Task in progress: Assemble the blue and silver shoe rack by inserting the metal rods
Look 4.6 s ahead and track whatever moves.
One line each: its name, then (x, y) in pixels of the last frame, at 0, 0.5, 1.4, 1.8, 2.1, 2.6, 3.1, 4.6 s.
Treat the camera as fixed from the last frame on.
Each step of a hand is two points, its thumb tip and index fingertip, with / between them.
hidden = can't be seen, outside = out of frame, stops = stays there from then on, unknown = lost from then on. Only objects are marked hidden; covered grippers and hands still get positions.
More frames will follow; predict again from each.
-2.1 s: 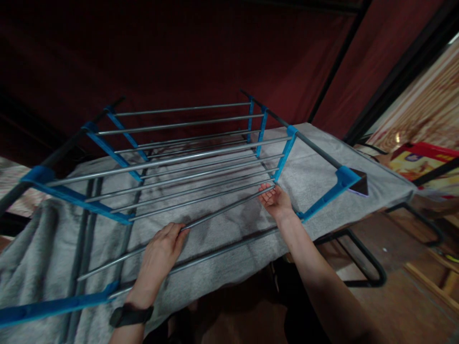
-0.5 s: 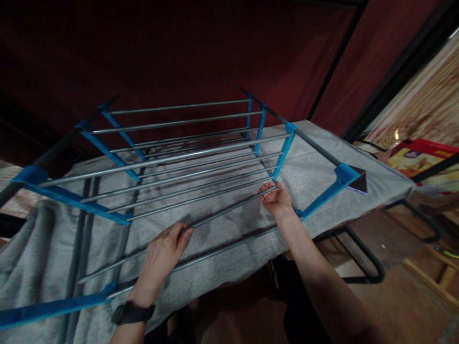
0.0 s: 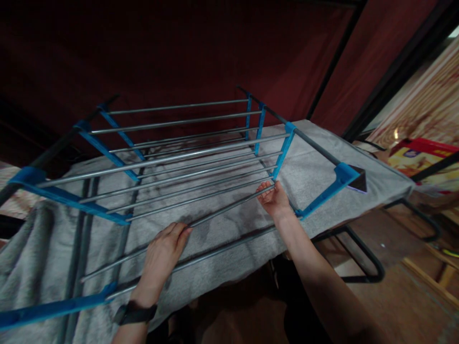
silver metal rod: (194, 224) (195, 225) (216, 208) (219, 201) (214, 204) (217, 210) (179, 198) (192, 213)
left hand: (189, 232)/(188, 232) (192, 232)/(189, 228) (180, 225)/(183, 223) (162, 219)/(167, 216) (143, 222)/(140, 211) (161, 224)/(152, 219) (191, 201)/(198, 195) (179, 224)/(180, 221)
right hand: (277, 182)/(270, 184) (251, 192)/(251, 190) (254, 191)/(254, 189) (262, 189)/(263, 188) (258, 194)/(258, 191) (256, 197)/(257, 195) (233, 193)/(230, 192) (253, 179)/(253, 182)

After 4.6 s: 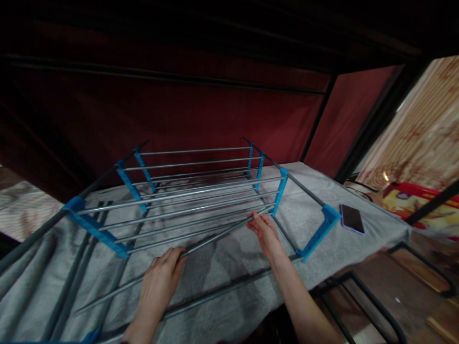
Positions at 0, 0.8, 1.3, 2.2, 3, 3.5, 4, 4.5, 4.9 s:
silver metal rod: (197, 247) (208, 248) (207, 244) (204, 245) (207, 248) (212, 250) (215, 248) (214, 247) (211, 249)
left hand: (183, 258)/(184, 255) (175, 264)/(173, 260) (175, 263)/(175, 259) (177, 261)/(178, 262) (179, 264)/(178, 262) (187, 265)/(189, 261) (187, 265)/(189, 255) (187, 264)/(188, 261) (184, 266)/(184, 260)
right hand: (255, 215)/(255, 217) (273, 219)/(277, 224) (268, 217)/(271, 220) (265, 218)/(264, 218) (274, 216)/(275, 217) (273, 222)/(273, 221) (277, 225)/(277, 222) (275, 228)/(276, 222) (275, 229)/(273, 221)

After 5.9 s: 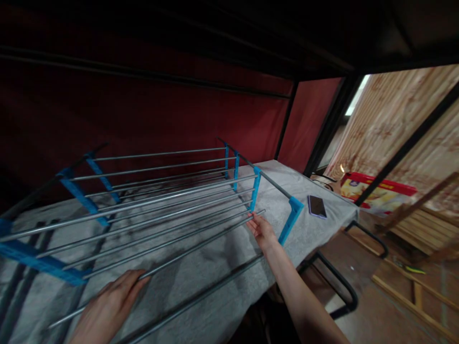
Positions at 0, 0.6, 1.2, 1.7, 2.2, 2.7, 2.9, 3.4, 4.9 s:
silver metal rod: (190, 251) (191, 251) (188, 252) (186, 255) (194, 256) (195, 258) (194, 259) (188, 263) (189, 272)
left hand: (147, 283)/(148, 276) (151, 280)/(151, 276) (153, 280)/(153, 273) (154, 279)/(157, 269) (151, 283)/(158, 275) (153, 286)/(161, 276) (153, 287)/(160, 278) (156, 287)/(165, 278) (166, 288)/(163, 281)
right hand: (254, 215)/(255, 215) (255, 213)/(254, 213) (255, 214)/(255, 215) (255, 217)/(256, 217) (256, 221)/(255, 220) (256, 225)/(255, 221) (257, 226)/(255, 222) (252, 227)/(251, 223) (257, 235)/(256, 234)

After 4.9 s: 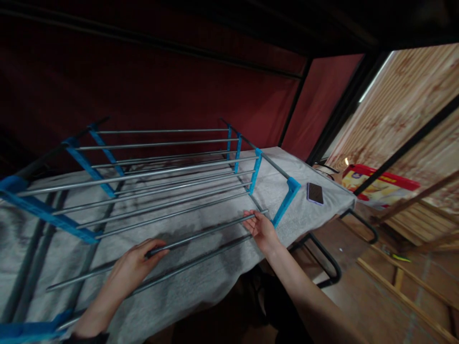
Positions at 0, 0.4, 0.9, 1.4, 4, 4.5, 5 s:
silver metal rod: (188, 240) (190, 245) (194, 244) (195, 245) (178, 260) (178, 259) (183, 259)
left hand: (167, 251)/(165, 247) (169, 255)/(166, 250) (172, 258)/(170, 252) (173, 258)/(171, 253) (174, 266)/(177, 259) (176, 265)/(177, 260) (175, 267)/(175, 264)
right hand: (253, 213)/(252, 213) (257, 217)/(256, 217) stops

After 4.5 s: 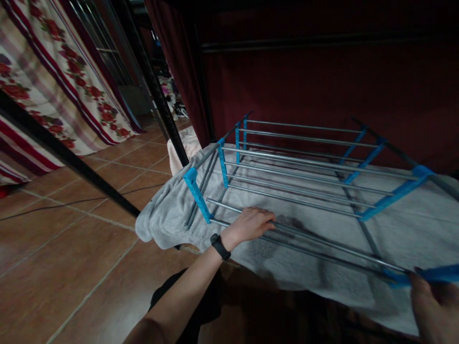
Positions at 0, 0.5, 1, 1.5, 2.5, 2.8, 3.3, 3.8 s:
silver metal rod: (276, 225) (281, 227) (275, 222) (275, 223) (279, 231) stops
left hand: (275, 228)/(275, 225) (274, 228)/(273, 226) (231, 202)/(233, 195) (205, 196)/(204, 191) (209, 206)/(209, 200) (209, 208)/(209, 200) (209, 207)/(209, 197) (211, 209)/(211, 196)

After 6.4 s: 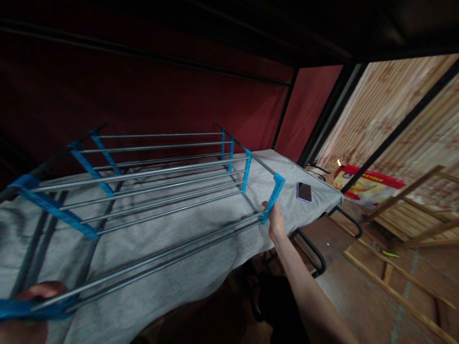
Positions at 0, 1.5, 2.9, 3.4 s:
silver metal rod: hidden (22, 251) hidden (186, 224)
blue and silver shoe rack: (183, 191) hidden (175, 202) (175, 202)

